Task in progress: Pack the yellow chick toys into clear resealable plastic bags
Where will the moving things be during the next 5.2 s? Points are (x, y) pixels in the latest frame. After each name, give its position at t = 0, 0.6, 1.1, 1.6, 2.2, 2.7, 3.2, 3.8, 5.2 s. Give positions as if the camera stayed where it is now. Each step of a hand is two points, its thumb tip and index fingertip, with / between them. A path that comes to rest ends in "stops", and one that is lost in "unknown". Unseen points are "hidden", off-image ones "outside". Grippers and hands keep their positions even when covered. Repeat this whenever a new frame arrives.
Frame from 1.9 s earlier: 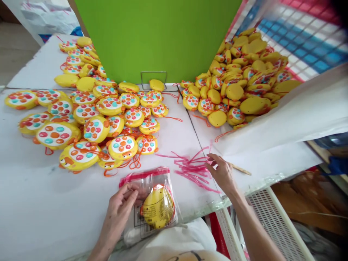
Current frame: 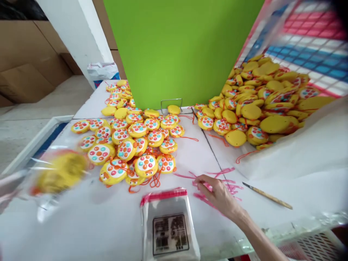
yellow chick toy: (169, 146) (167, 145) (185, 148) (178, 186) (191, 216) (177, 192) (175, 201) (177, 232) (178, 226)
right hand: (201, 184)/(195, 185) (173, 151)/(168, 139) (187, 155)/(188, 145) (184, 195)/(178, 181) (200, 220)/(194, 205) (185, 200)/(180, 188) (184, 204)/(178, 191) (171, 208)/(174, 212) (191, 200)/(190, 201)

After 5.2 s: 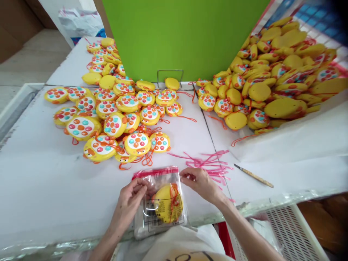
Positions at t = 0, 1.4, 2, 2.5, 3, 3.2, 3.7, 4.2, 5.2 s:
yellow chick toy: (167, 203) outside hidden hidden hidden hidden hidden hidden hidden
clear plastic bag with pink strip: (159, 202) outside hidden hidden hidden hidden hidden hidden hidden
yellow chick toy: (160, 142) (157, 142) (181, 153) (170, 174) (162, 185) (163, 187) (165, 211) (163, 212) (161, 218)
left hand: (149, 186)/(148, 187) (132, 194)/(135, 181) (161, 192)/(166, 182) (162, 191)/(168, 188) (150, 199)/(158, 194) (140, 184)/(141, 180) (154, 180)/(156, 187) (146, 186)/(146, 178) (144, 184)/(145, 189)
right hand: (182, 179)/(181, 180) (163, 152)/(153, 135) (189, 162)/(177, 146) (175, 182)/(171, 168) (168, 195)/(162, 179) (169, 197)/(162, 183) (160, 211)/(165, 206) (165, 201)/(161, 201) (157, 198)/(157, 198)

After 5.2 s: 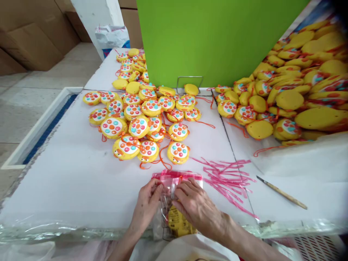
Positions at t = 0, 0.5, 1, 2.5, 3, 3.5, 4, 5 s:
yellow chick toy: (182, 220) (183, 217) (184, 223) (184, 213) (182, 215) (179, 218) (0, 111) hidden
yellow chick toy: (178, 152) (178, 152) (178, 152) (178, 152) (178, 152) (178, 152) (178, 152) (185, 160)
left hand: (164, 184)/(165, 189) (165, 184)/(166, 189) (167, 186)/(167, 192) (164, 189)/(165, 191) (164, 190)/(164, 192) (151, 200)/(151, 204) (149, 158)/(143, 146) (185, 156)/(177, 146)
right hand: (176, 200)/(176, 199) (181, 181)/(182, 185) (171, 201)/(174, 205) (238, 178)/(232, 164) (186, 185)/(189, 188) (195, 188)/(192, 193) (234, 173)/(228, 163) (199, 160)/(191, 160)

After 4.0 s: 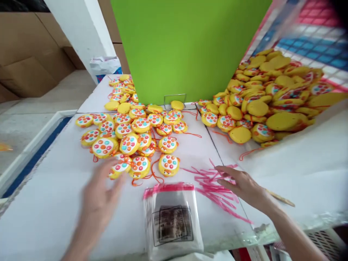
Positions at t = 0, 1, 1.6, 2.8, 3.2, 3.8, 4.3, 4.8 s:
yellow chick toy: (169, 165) (174, 171) (168, 180) hidden (178, 186) (182, 208) (191, 247) (191, 218)
clear plastic bag with pink strip: (172, 220) (172, 220) (172, 220) (172, 220) (172, 220) (172, 220) (172, 216) (166, 210)
left hand: (138, 173)/(133, 163) (174, 167)/(167, 159) (169, 176)/(161, 165) unknown
right hand: (221, 178)/(216, 170) (186, 170)/(180, 170) (228, 165)/(210, 165) (239, 178)/(232, 163) (185, 192)/(181, 177) (191, 213)/(181, 198) (202, 257)/(198, 239) (199, 228)/(196, 211)

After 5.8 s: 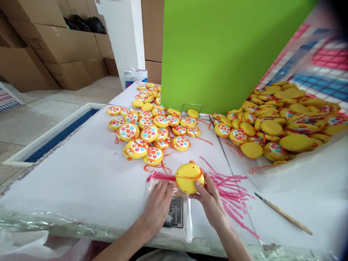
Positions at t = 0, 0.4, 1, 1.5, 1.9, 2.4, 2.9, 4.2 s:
yellow chick toy: (190, 178) (181, 172) (182, 178) (182, 178) (179, 212) (177, 211) (176, 211) (176, 207)
left hand: (169, 193)/(174, 188) (173, 194)/(177, 192) (160, 186)/(163, 183) (162, 175)/(163, 182) (169, 175)/(169, 183) (167, 173)/(167, 182) (165, 171)/(166, 179) (166, 177)/(167, 181)
right hand: (197, 180)/(195, 172) (186, 177)/(188, 165) (189, 177)/(186, 169) (189, 179)/(186, 168) (179, 192)/(175, 197) (171, 195)/(169, 187) (173, 191)/(172, 191) (211, 173)/(207, 175)

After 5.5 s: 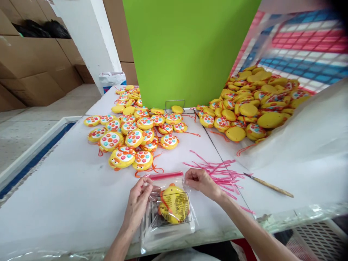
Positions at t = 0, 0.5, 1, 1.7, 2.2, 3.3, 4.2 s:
yellow chick toy: (174, 204) (173, 207) (1, 98) hidden hidden hidden hidden
clear plastic bag with pink strip: (169, 209) (168, 207) (7, 100) hidden hidden hidden hidden
yellow chick toy: (169, 141) (169, 141) (167, 141) (189, 143) (180, 160) (182, 182) (181, 168)
left hand: (154, 184)/(153, 184) (154, 192)/(148, 195) (114, 184)/(111, 169) (170, 197)/(173, 187) (164, 174)/(156, 163) (176, 178)/(180, 188) (171, 194)/(173, 186)
right hand: (185, 182)/(186, 182) (194, 184)/(187, 190) (167, 151)/(163, 135) (186, 152)/(185, 147) (180, 173)/(179, 164) (178, 187)/(175, 183) (187, 172)/(186, 163)

